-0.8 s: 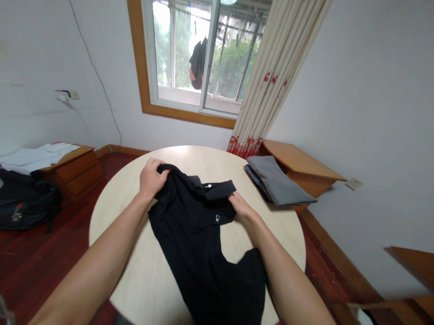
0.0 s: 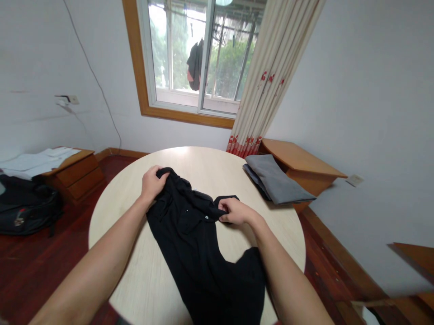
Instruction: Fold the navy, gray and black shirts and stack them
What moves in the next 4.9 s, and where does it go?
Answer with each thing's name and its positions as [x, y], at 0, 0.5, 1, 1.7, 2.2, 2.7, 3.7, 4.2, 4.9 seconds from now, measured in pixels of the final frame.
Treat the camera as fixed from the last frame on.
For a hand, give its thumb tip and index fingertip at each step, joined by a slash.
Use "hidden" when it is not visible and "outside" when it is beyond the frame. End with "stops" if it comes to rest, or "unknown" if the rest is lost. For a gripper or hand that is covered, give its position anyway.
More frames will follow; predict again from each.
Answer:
black polo shirt: [198, 250] [209, 239] [210, 231] [218, 190] [219, 186] [207, 189] [209, 191] [208, 197] [207, 200]
left hand: [168, 173]/[166, 172] [159, 174]/[162, 168] [151, 148]/[149, 144] [201, 208]/[212, 196] [203, 205]/[204, 205] [158, 175]/[159, 181] [182, 226]/[184, 225] [196, 209]/[199, 201] [176, 188]/[173, 180]
right hand: [223, 220]/[222, 215] [257, 183]/[259, 176] [260, 166]/[260, 166] [216, 201]/[217, 191] [216, 204]/[216, 194] [215, 207]/[213, 197] [204, 229]/[202, 226] [200, 205]/[197, 198] [240, 192]/[246, 187]

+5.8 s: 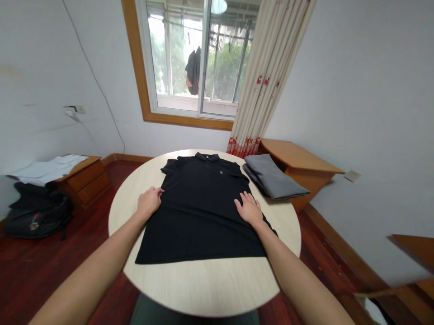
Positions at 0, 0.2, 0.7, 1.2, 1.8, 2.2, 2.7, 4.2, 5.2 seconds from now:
black polo shirt: [202, 204] [200, 213] [201, 225] [201, 215] [197, 213] [198, 213] [198, 211] [202, 226] [202, 226]
left hand: [161, 192]/[163, 193] [154, 200]/[157, 200] [189, 210]/[185, 196] [178, 181]/[173, 175] [172, 172]/[162, 174] [173, 172]/[167, 167] [173, 167]/[162, 163] [194, 194]/[188, 186] [177, 197]/[170, 188]
right hand: [237, 200]/[241, 194] [237, 209]/[243, 201] [212, 206]/[217, 194] [227, 181]/[233, 178] [232, 179]/[238, 172] [228, 179]/[233, 175] [222, 172]/[238, 171] [229, 192]/[234, 190] [228, 191]/[232, 185]

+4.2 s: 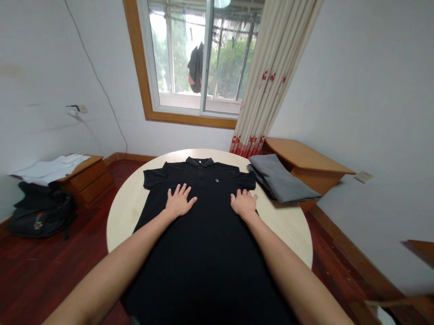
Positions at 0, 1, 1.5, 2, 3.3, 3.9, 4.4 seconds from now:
black polo shirt: [207, 230] [207, 230] [197, 225] [196, 226] [199, 218] [201, 222] [206, 222]
left hand: [197, 196]/[191, 187] [179, 199]/[172, 190] [153, 172]/[145, 174] [155, 164]/[150, 162] [180, 167]/[174, 162] [185, 177]/[178, 171] [187, 184]/[181, 177]
right hand: [233, 195]/[239, 191] [233, 193]/[237, 187] [233, 193]/[237, 187] [233, 193]/[236, 187] [232, 193]/[235, 187] [232, 193]/[235, 187] [247, 187]/[254, 183]

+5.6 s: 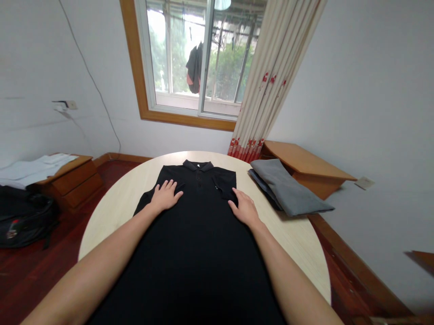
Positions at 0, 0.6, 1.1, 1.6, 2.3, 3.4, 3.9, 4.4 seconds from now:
left hand: [182, 192]/[176, 182] [168, 186]/[166, 181] [168, 186]/[166, 180] [168, 185]/[165, 180] [168, 186]/[165, 180] [169, 186]/[166, 181] [170, 185]/[168, 178] [178, 183]/[175, 178]
right hand: [230, 201]/[233, 189] [235, 195]/[229, 185] [244, 192]/[242, 185] [236, 183]/[235, 182] [237, 190]/[240, 189] [226, 190]/[229, 193] [220, 178]/[226, 172] [218, 179]/[226, 174]

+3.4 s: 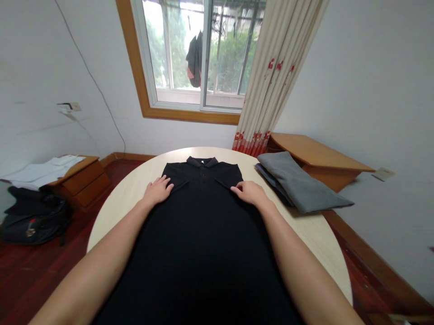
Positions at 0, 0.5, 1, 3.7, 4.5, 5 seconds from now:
black polo shirt: [202, 235] [202, 229] [202, 229] [210, 207] [225, 213] [223, 214]
left hand: [173, 184]/[170, 179] [175, 183]/[172, 176] [182, 181]/[179, 175] [162, 219]/[158, 208] [197, 251]/[203, 224] [223, 292]/[220, 269]
right hand: [233, 186]/[236, 189] [225, 175]/[231, 167] [224, 175]/[231, 170] [258, 199]/[261, 195] [258, 202]/[262, 197] [249, 200]/[248, 193]

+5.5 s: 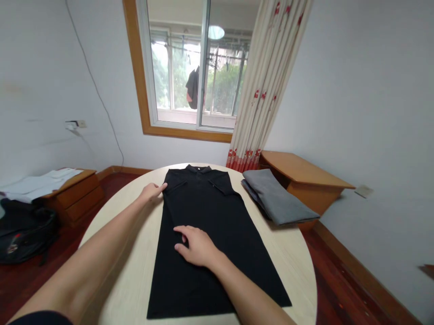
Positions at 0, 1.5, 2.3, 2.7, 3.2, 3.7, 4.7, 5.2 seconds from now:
black polo shirt: [209, 230] [209, 220] [211, 221] stops
left hand: [170, 183]/[163, 193] [184, 168]/[186, 164] [198, 177]/[194, 170] unknown
right hand: [176, 248]/[173, 231] [186, 262]/[174, 262] [185, 264]/[174, 264] [187, 262]/[175, 261] [179, 273]/[173, 272] [202, 217]/[202, 219] [174, 184]/[182, 177] [176, 173]/[181, 169]

